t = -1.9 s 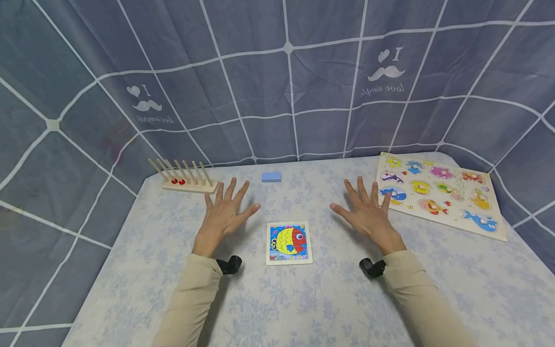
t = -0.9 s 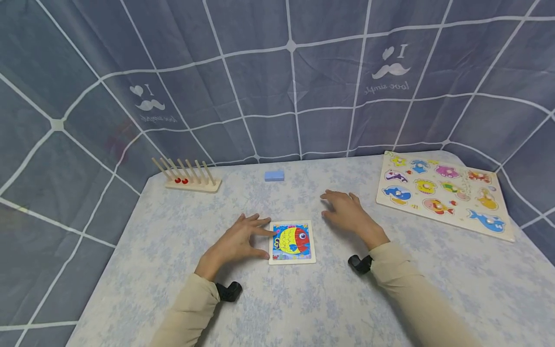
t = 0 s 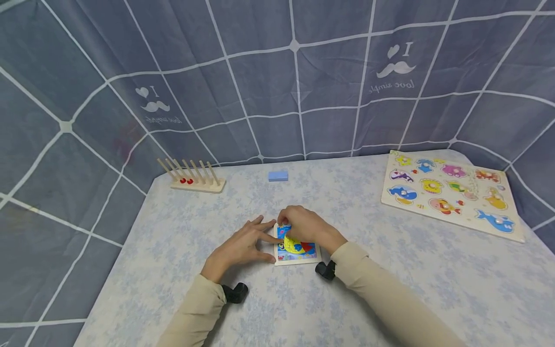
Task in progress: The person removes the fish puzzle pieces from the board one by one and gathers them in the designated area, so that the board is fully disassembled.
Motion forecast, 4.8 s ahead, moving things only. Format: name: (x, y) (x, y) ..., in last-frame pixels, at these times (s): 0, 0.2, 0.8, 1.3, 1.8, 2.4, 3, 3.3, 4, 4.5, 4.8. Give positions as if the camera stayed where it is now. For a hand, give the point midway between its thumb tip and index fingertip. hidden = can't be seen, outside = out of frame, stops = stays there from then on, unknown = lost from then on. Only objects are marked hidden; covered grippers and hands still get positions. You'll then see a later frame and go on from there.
blue corner puzzle piece: (283, 231) (283, 231) (283, 231) (281, 231) (280, 230) (291, 228) (328, 228) stops
right hand: (280, 231) (279, 232) (279, 232) (280, 230) (276, 230) (288, 225) (323, 224) (325, 225) (322, 220) (289, 228) (288, 231)

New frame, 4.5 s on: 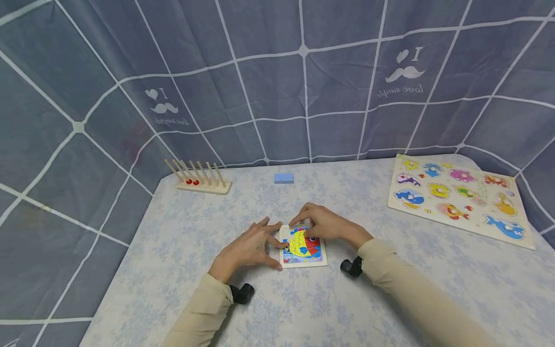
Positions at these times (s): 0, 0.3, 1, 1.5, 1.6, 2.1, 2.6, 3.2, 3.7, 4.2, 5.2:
yellow and blue edge puzzle piece: (300, 232) (300, 232) (299, 233) (299, 235) (300, 233) (332, 230) (351, 231) (350, 232) (350, 232) (351, 233) hidden
right hand: (295, 231) (294, 234) (293, 238) (295, 238) (295, 234) (327, 226) (350, 225) (351, 228) (350, 228) (348, 225) (311, 227)

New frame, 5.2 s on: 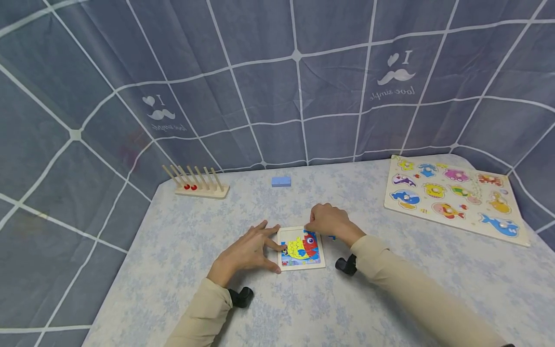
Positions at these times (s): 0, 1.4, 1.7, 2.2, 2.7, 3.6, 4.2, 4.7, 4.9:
fish-eye corner puzzle piece: (310, 236) (310, 240) (311, 238) (311, 237) (309, 236) (329, 228) (365, 229) stops
right hand: (308, 229) (302, 232) (306, 228) (304, 228) (302, 234) (324, 226) (362, 226) stops

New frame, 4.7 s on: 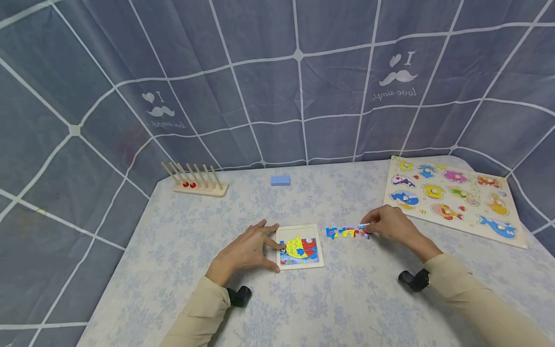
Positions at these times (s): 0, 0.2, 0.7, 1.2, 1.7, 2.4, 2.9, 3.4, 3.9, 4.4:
fish-tail puzzle piece: (286, 248) (286, 248) (286, 248) (286, 248) (286, 248) (286, 248) (285, 247) (288, 251) (286, 244) (302, 243)
right hand: (361, 228) (363, 230) (363, 228) (333, 229) (289, 246) (285, 248) (285, 248) (284, 257) (281, 245) (298, 242)

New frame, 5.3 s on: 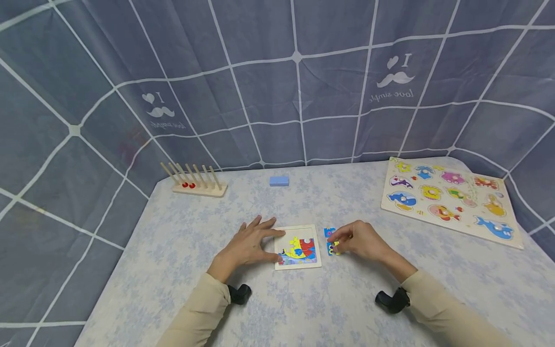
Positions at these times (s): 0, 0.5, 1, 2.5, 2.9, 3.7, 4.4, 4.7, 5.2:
yellow center puzzle piece: (296, 246) (296, 246) (296, 246) (296, 246) (295, 244) (296, 244) (296, 247) (304, 239) (338, 241)
right hand: (329, 247) (328, 248) (329, 248) (295, 246) (297, 247) (296, 245) (294, 249) (302, 237) (338, 238)

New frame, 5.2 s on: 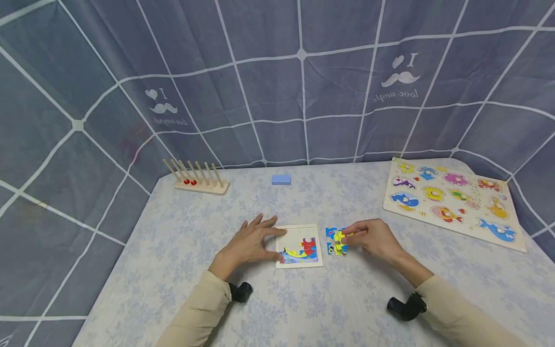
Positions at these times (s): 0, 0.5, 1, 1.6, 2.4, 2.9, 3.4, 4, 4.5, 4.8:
yellow center puzzle piece: (340, 241) (348, 246) stops
red fish-mouth puzzle piece: (309, 244) (309, 244) (309, 244) (309, 244) (308, 245) (310, 246) (310, 245) (316, 238) (349, 240) (364, 244)
right hand: (340, 238) (350, 246) (350, 246) (328, 238) (310, 246) (310, 250) (307, 249) (315, 235) (345, 238) (360, 243)

